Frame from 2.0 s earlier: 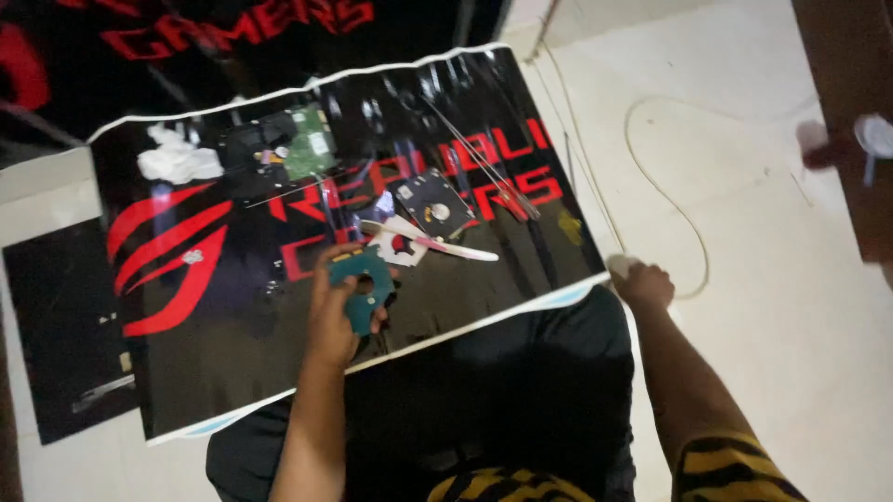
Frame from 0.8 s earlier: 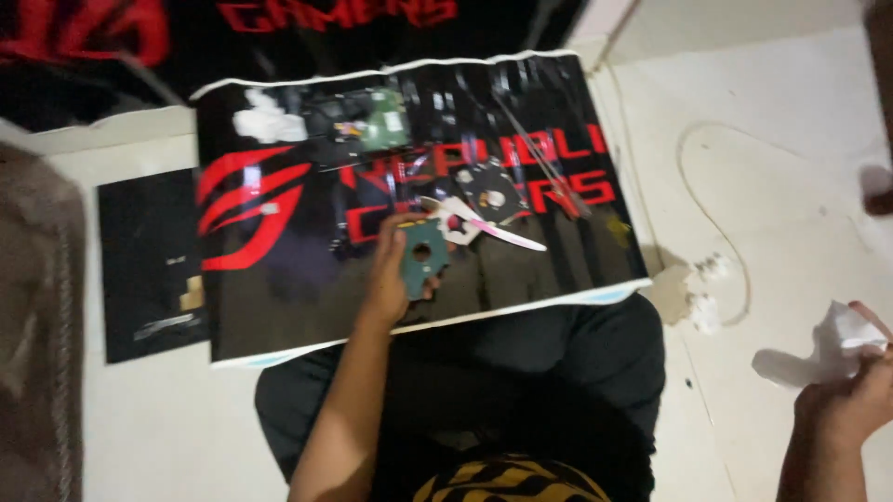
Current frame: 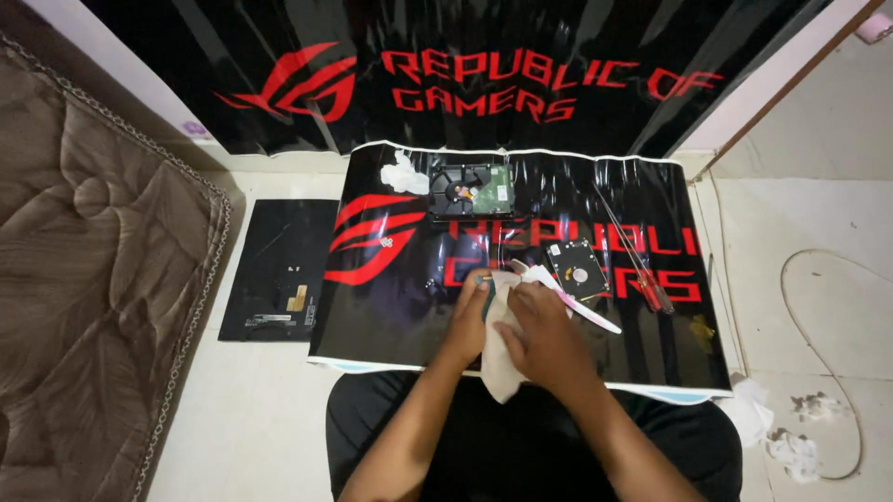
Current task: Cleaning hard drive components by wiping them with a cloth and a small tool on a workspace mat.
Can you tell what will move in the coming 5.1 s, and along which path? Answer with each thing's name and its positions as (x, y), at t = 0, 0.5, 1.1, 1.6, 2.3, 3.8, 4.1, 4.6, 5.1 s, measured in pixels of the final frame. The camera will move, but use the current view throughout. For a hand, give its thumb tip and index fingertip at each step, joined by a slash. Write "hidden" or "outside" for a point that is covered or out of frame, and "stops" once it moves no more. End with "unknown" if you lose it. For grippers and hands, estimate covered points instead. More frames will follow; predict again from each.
teal circuit board: (487, 297) (502, 326) (522, 293) (530, 303) (529, 286) (522, 294) (521, 287) (513, 295) (531, 295)
white wiping tissue: (501, 342) (521, 333) (537, 332) (539, 344) (548, 324) (540, 337) (536, 328) (522, 327) (554, 320)
left hand: (481, 284)/(494, 273) (496, 284)/(512, 276) (505, 290)/(518, 278) (518, 302)/(531, 290) (528, 292)/(523, 278) (516, 286)/(517, 275) (532, 294)/(530, 279) (533, 295)/(532, 278) (527, 291)/(527, 276)
right hand: (501, 325)/(506, 298) (532, 315)/(518, 303) (544, 306)/(549, 299) (533, 320)/(554, 299) (555, 294)/(564, 300) (557, 306)/(544, 306) (553, 294)/(539, 293) (541, 296)/(529, 289) (573, 292)/(562, 285)

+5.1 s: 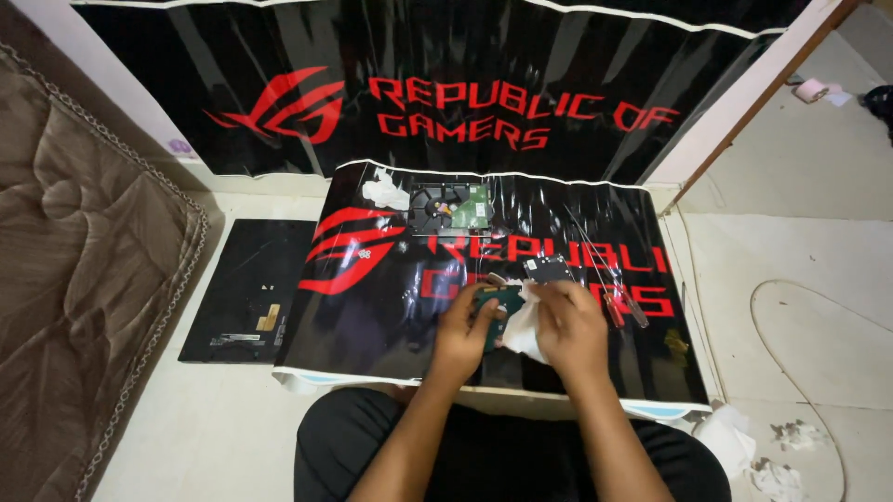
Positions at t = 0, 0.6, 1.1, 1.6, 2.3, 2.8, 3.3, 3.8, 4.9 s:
teal circuit board: (500, 305) (494, 305) (493, 308) (495, 316) (494, 316) (487, 296) (485, 324) stops
white wiping tissue: (522, 329) (504, 343) (501, 342) (513, 338) (510, 347) (509, 377) (526, 382) (519, 367) (504, 354)
left hand: (495, 300)/(495, 287) (489, 297)/(492, 287) (484, 297)/(492, 289) (479, 297)/(490, 294) (478, 296)/(489, 292) (470, 295)/(463, 289) (480, 309)/(453, 280) (481, 345)/(471, 298) (484, 341)/(477, 302)
right hand: (540, 301)/(529, 294) (522, 322)/(509, 311) (514, 319)/(504, 308) (526, 316)/(513, 302) (525, 322)/(513, 310) (515, 347)/(510, 334) (525, 346)/(513, 339) (524, 341)/(510, 335) (513, 332)/(504, 329)

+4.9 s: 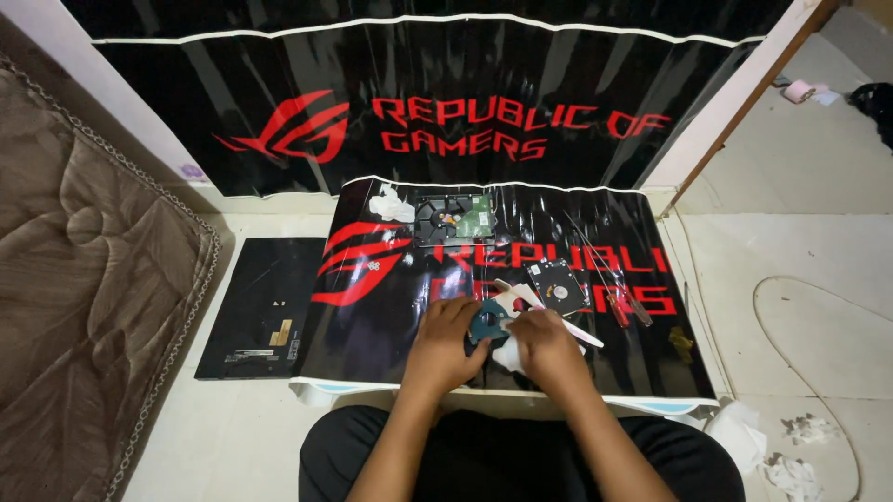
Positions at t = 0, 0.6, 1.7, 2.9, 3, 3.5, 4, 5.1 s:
white wiping tissue: (509, 354) (514, 346) (511, 347) (504, 353) (502, 354) (502, 345) (496, 338) (518, 359)
right hand: (517, 333)/(508, 331) (531, 326)/(517, 322) (523, 342)/(515, 325) (520, 338)/(507, 332) (512, 335)/(499, 331) (513, 330)/(500, 330) (510, 323)/(495, 321) (532, 344)/(517, 334)

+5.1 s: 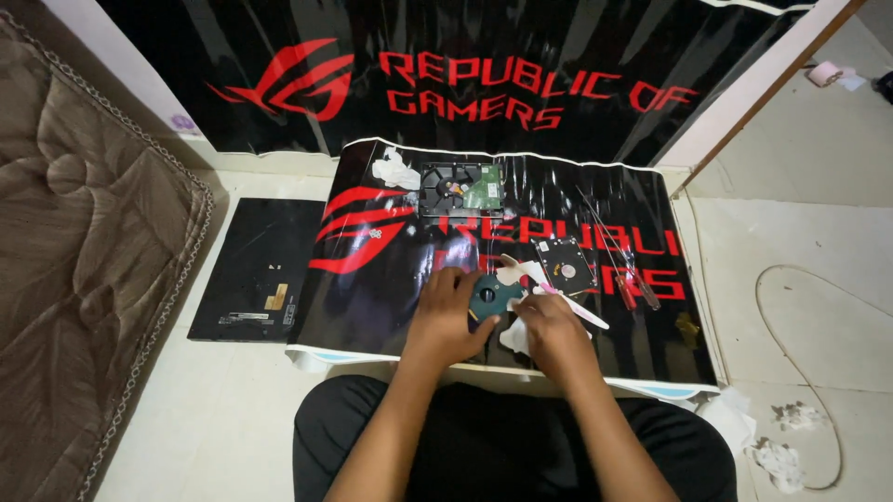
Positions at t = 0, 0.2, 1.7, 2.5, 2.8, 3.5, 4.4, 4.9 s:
white wiping tissue: (515, 333) (515, 327) (497, 330) (496, 316) (497, 315) (500, 317) (508, 315) (498, 314)
left hand: (493, 320)/(480, 274) (507, 323)/(481, 276) (494, 329)/(493, 296) (456, 318)/(444, 232) unknown
right hand: (530, 319)/(515, 309) (528, 313)/(513, 302) (507, 308)/(498, 310) (508, 298)/(494, 300) (508, 297)/(496, 299) (502, 296)/(491, 296) (507, 293)/(499, 291) (501, 290)/(492, 293)

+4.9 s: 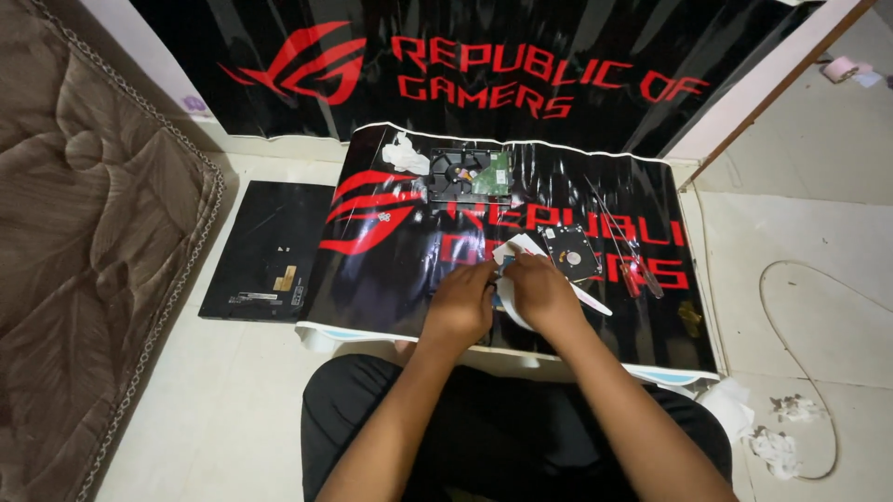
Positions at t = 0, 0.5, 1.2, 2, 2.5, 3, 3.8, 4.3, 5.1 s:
teal circuit board: (498, 286) (502, 290) (497, 293) (492, 293) (492, 283) (489, 284) (480, 285) (480, 285) (490, 268)
white wiping tissue: (509, 301) (516, 304) (513, 308) (518, 318) (508, 314) (502, 312) (514, 310) (514, 318) (519, 299)
left hand: (490, 289)/(497, 266) (488, 288)/(499, 266) (494, 286)/(501, 268) (508, 298)/(511, 272) (479, 291)/(477, 276) (476, 288)/(476, 263) unknown

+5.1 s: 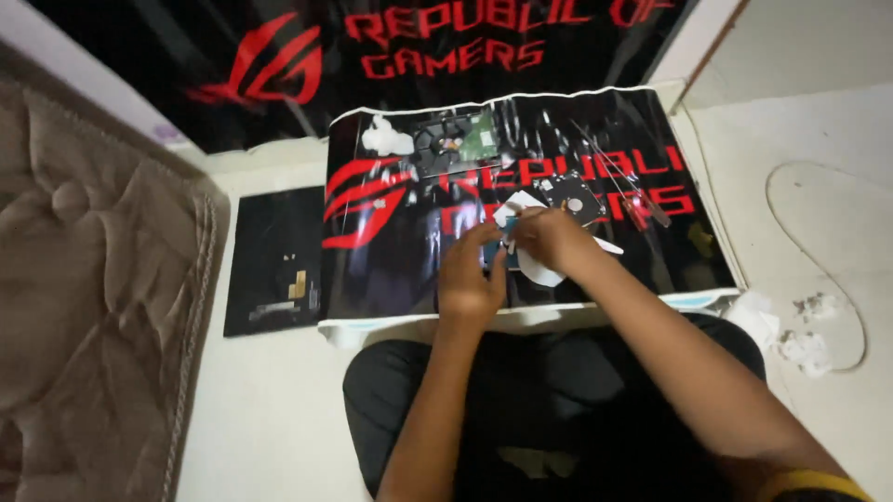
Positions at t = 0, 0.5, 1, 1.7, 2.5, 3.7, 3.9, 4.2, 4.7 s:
teal circuit board: (502, 247) (507, 258) (507, 265) (507, 268) (494, 260) (502, 264) stops
white wiping tissue: (537, 269) (535, 273) (533, 272) (536, 272) (533, 266) (529, 268) (526, 258) (528, 261) (513, 253)
left hand: (508, 257)/(498, 237) (504, 267)/(488, 229) (504, 265)/(489, 228) (505, 270)/(489, 231) (504, 263)/(490, 220) (500, 267)/(482, 227) stops

